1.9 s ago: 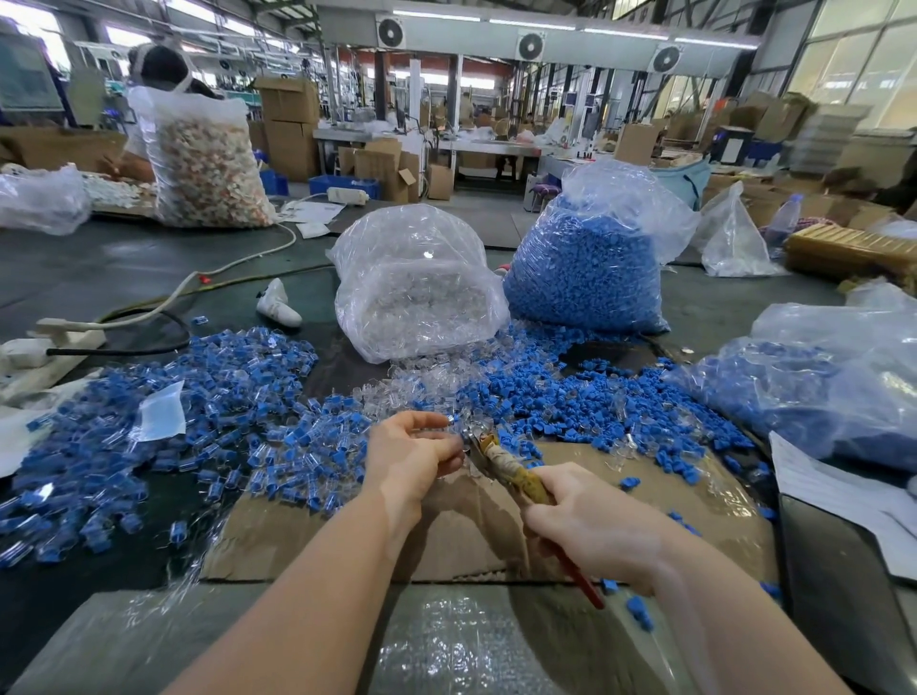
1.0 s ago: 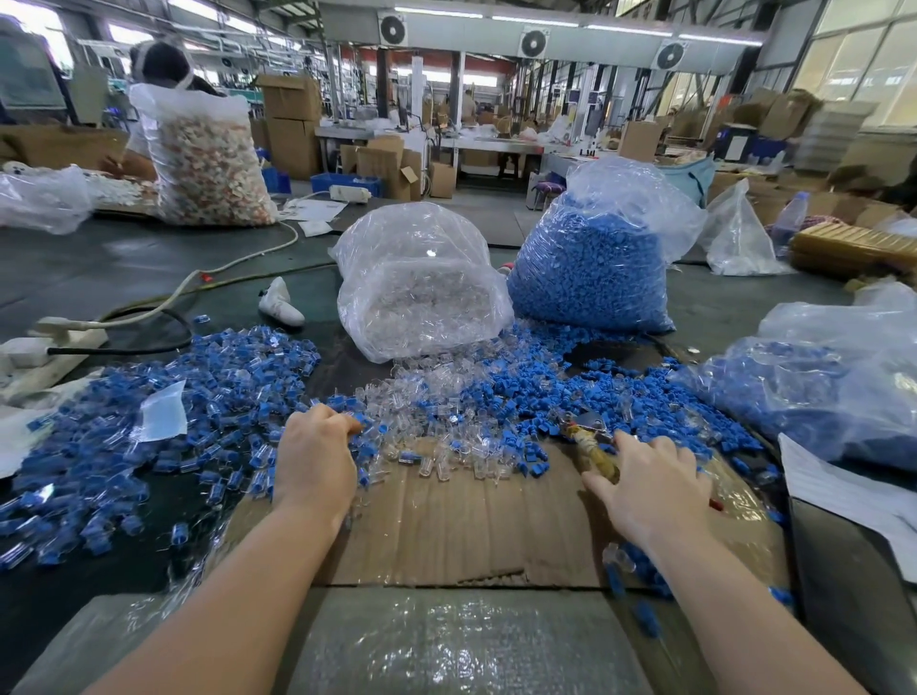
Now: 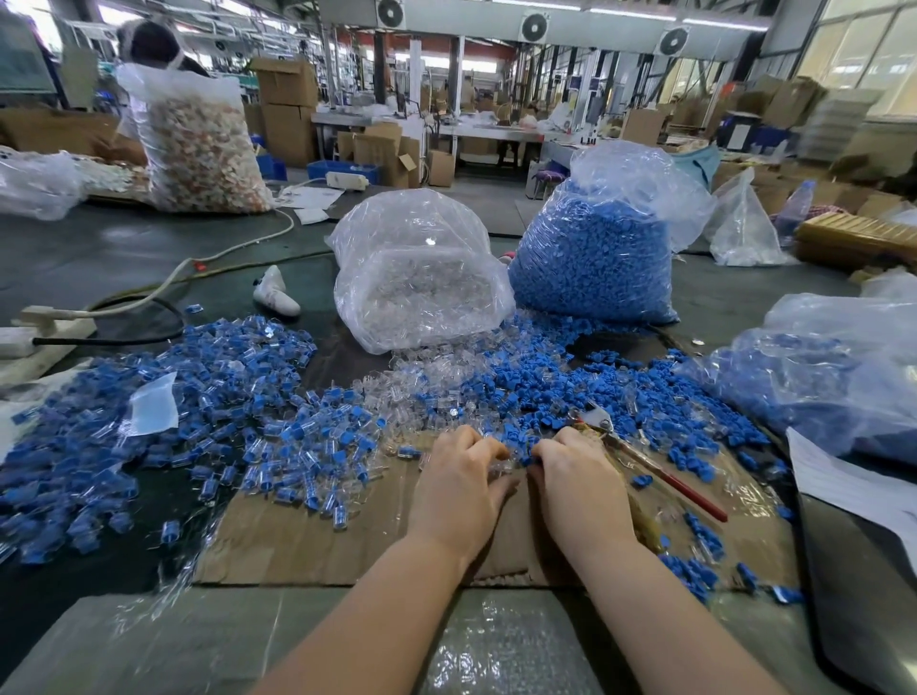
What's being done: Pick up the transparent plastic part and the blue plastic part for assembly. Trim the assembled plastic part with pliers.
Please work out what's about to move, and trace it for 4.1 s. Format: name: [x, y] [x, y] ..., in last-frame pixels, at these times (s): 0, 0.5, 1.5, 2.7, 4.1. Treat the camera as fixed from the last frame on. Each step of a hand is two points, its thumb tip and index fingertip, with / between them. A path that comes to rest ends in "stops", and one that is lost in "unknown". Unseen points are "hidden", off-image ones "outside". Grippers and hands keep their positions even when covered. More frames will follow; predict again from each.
pliers with yellow and red handles: [630, 461] [630, 461] [630, 461] [610, 459] [527, 477]
transparent plastic part: [500, 466] [496, 467] [489, 463] [485, 461] [468, 429]
blue plastic part: [526, 460] [512, 464] [496, 466] [493, 467] [472, 426]
left hand: [520, 462]/[512, 436] [493, 457]/[494, 448] [483, 464]/[497, 452] [486, 463]/[492, 453] [463, 428]/[465, 419]
right hand: [537, 452]/[529, 452] [524, 456]/[516, 453] [492, 467]/[498, 467] [596, 467]/[647, 443] [542, 523]/[516, 504]

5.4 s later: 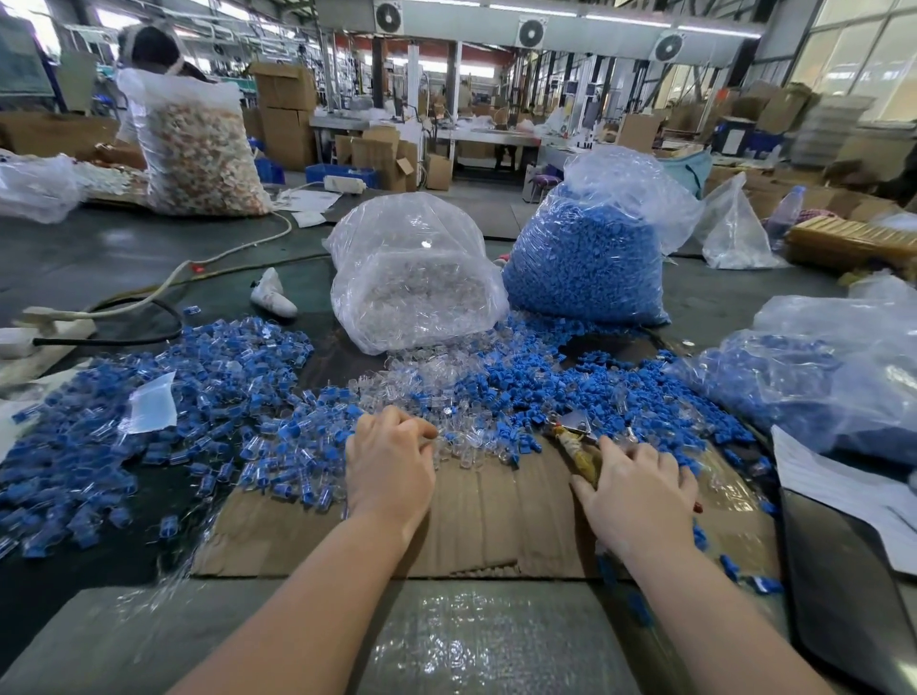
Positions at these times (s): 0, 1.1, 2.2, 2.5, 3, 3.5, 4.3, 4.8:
pliers with yellow and red handles: [585, 457] [601, 459] [601, 459] [601, 459] [601, 459] [562, 429] [542, 427] [522, 461]
transparent plastic part: hidden [487, 453] [483, 447] [489, 455] [490, 449] [487, 452] [478, 441] [466, 417]
blue plastic part: hidden [502, 457] [491, 452] [493, 459] [494, 453] [491, 459] [481, 448] [470, 415]
left hand: [435, 428]/[435, 417] [489, 443]/[489, 426] [476, 447]/[481, 445] [482, 458]/[489, 455] [486, 454]/[492, 448] [484, 455]/[488, 450] [477, 437]/[480, 429] [462, 419]/[464, 413]
right hand: [568, 465]/[600, 431] [510, 449]/[508, 447] [494, 458]/[501, 471] [490, 461]/[499, 476] [494, 463]/[495, 468] [537, 441]/[566, 426] [539, 422]/[557, 463] [523, 500]/[521, 488]

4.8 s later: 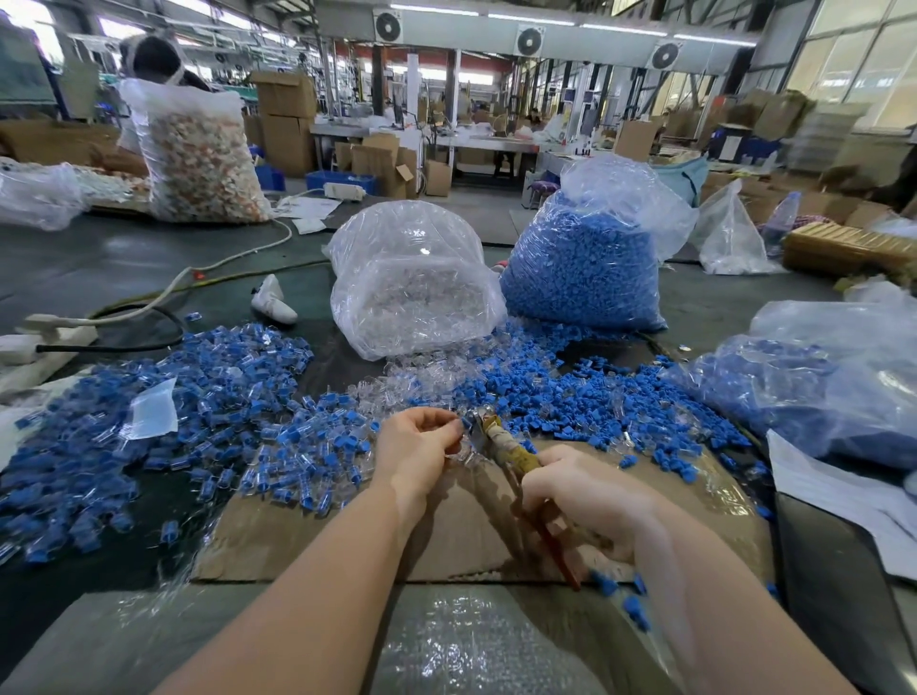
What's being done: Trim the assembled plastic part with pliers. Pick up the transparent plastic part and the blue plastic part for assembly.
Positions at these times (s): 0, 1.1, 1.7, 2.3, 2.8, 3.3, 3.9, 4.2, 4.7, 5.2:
pliers with yellow and red handles: [516, 466] [542, 442] [569, 458] [583, 461] stops
transparent plastic part: hidden hidden hidden [466, 461] [471, 462] [485, 467] [482, 460] [479, 458] stops
blue plastic part: hidden hidden hidden hidden hidden [503, 470] [494, 465] [494, 464] [481, 465] [479, 466]
left hand: [459, 425]/[461, 419] [410, 414]/[415, 409] [428, 430]/[430, 413] [461, 454]/[468, 445] [482, 459]/[474, 438] [488, 468]/[481, 462] [476, 466]/[480, 460] [468, 458]/[478, 440] [471, 461]/[482, 450] [468, 460]/[482, 452]
right hand: [519, 505]/[518, 492] [540, 480]/[539, 459] [562, 465]/[595, 443] [537, 448]/[527, 440] [513, 458]/[500, 421] [498, 473]/[495, 467] [493, 470]/[493, 455] [492, 467]/[491, 459] [483, 465]/[491, 474] [474, 473]/[473, 445]

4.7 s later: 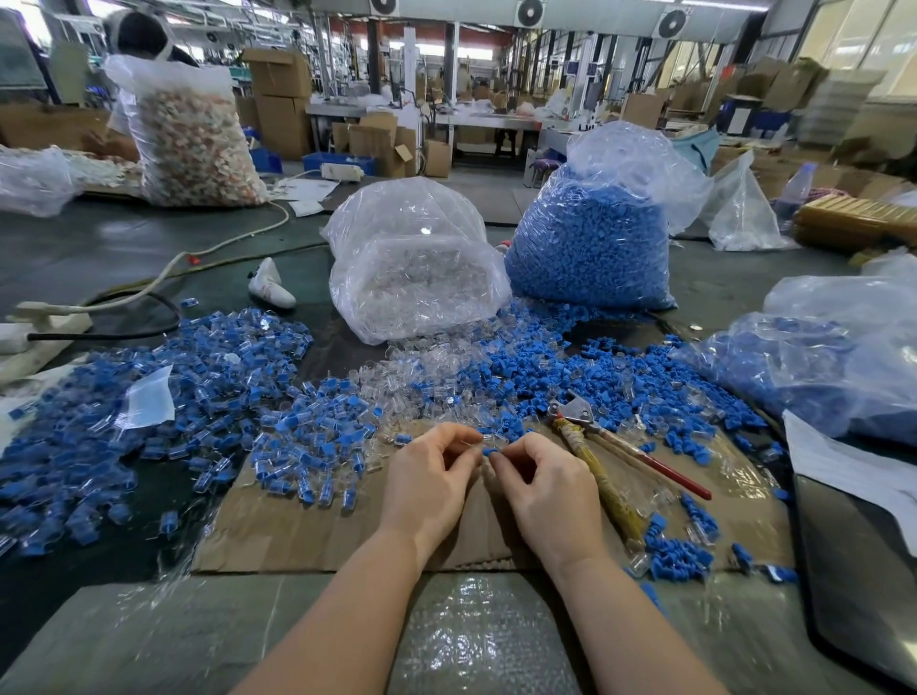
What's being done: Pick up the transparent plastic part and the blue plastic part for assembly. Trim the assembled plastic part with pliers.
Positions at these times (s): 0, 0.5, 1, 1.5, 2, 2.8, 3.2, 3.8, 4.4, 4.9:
pliers with yellow and red handles: [605, 454] [605, 454] [605, 454] [588, 438] [585, 430] [510, 452] [503, 464] [511, 461] [565, 437] [571, 433]
transparent plastic part: [481, 449] [481, 447] [484, 449] [483, 445] [480, 442] [462, 414] [451, 413] [458, 412] hidden hidden
blue plastic part: [489, 451] [486, 452] [490, 453] [489, 451] [487, 448] [466, 410] [452, 404] [454, 402] hidden hidden
left hand: [479, 446]/[490, 436] [476, 446]/[489, 438] [483, 449]/[490, 442] [481, 448]/[486, 440] [479, 446]/[483, 436] [456, 411]/[459, 406] [444, 412]/[448, 408] [452, 417]/[454, 411] [373, 392]/[377, 379] [438, 414]/[439, 394]
right hand: [491, 451]/[499, 461] [482, 460]/[480, 431] [482, 463]/[480, 439] [575, 448]/[637, 421] [588, 445]/[612, 441] [521, 482]/[522, 478] [514, 488]/[517, 483] [515, 478]/[520, 488] [560, 453]/[573, 427] [558, 442]/[592, 424]

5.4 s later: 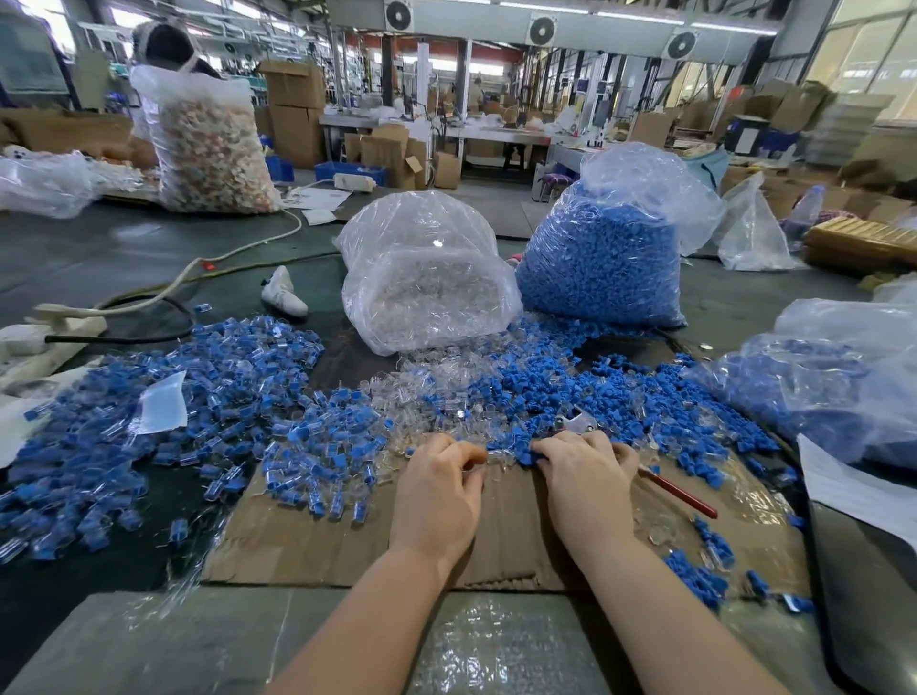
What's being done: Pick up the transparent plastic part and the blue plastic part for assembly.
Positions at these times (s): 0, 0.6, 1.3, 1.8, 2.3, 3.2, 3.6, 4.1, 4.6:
pliers with yellow and red handles: [619, 456] [619, 456] [619, 456] [619, 456] [619, 456] [619, 456] [619, 456] [588, 447] [597, 453]
left hand: [486, 458]/[490, 443] [486, 463]/[496, 448] [483, 458]/[490, 442] [476, 454]/[486, 449] [483, 463]/[491, 454] stops
right hand: [545, 448]/[527, 447] [495, 455]/[490, 454] [502, 460]/[494, 463] [501, 458]/[490, 462] [518, 468]/[507, 460] [490, 473]/[494, 458] [493, 476]/[490, 461] [563, 450]/[604, 423] [590, 471]/[623, 436]

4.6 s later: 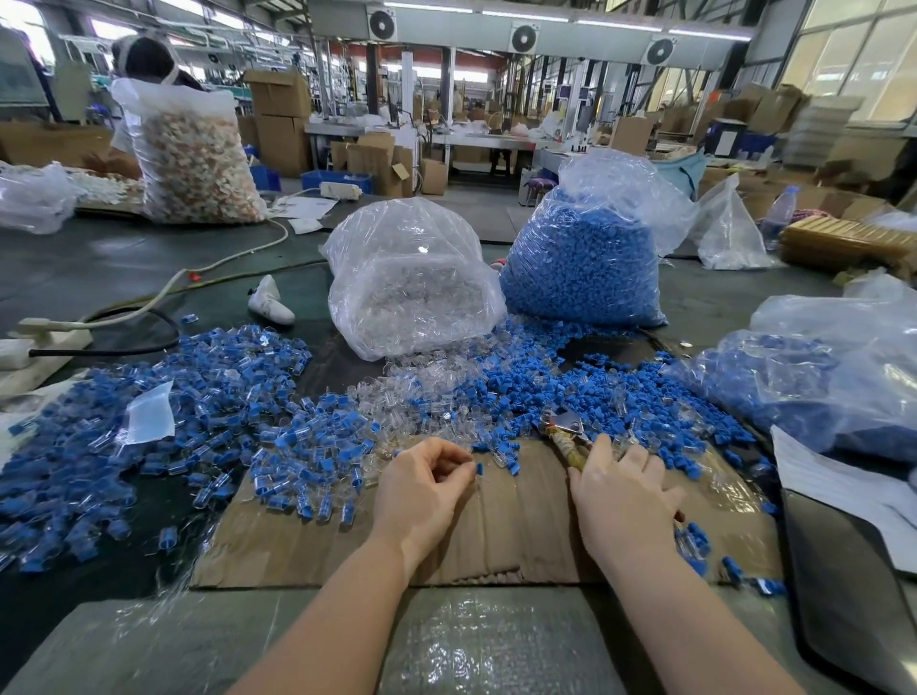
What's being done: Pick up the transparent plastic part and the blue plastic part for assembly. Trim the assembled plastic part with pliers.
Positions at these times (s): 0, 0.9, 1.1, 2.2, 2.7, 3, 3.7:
pliers with yellow and red handles: [575, 449] [504, 457] [497, 461] [506, 468] [526, 444] [564, 448] [574, 450]
transparent plastic part: [474, 463] [446, 414] [441, 421] [447, 428] hidden hidden hidden
blue plastic part: [479, 469] [452, 411] [445, 415] [449, 420] hidden hidden hidden
left hand: [475, 464]/[474, 460] [440, 414]/[442, 413] [436, 415]/[439, 414] [442, 428]/[446, 428] [415, 417]/[419, 419] [381, 411]/[385, 399] [383, 418]/[375, 409]
right hand: [572, 467]/[603, 432] [513, 501]/[500, 486] [512, 506]/[498, 490] [517, 505]/[502, 503] [537, 483]/[536, 417] [564, 463]/[581, 429] [560, 457]/[596, 422]

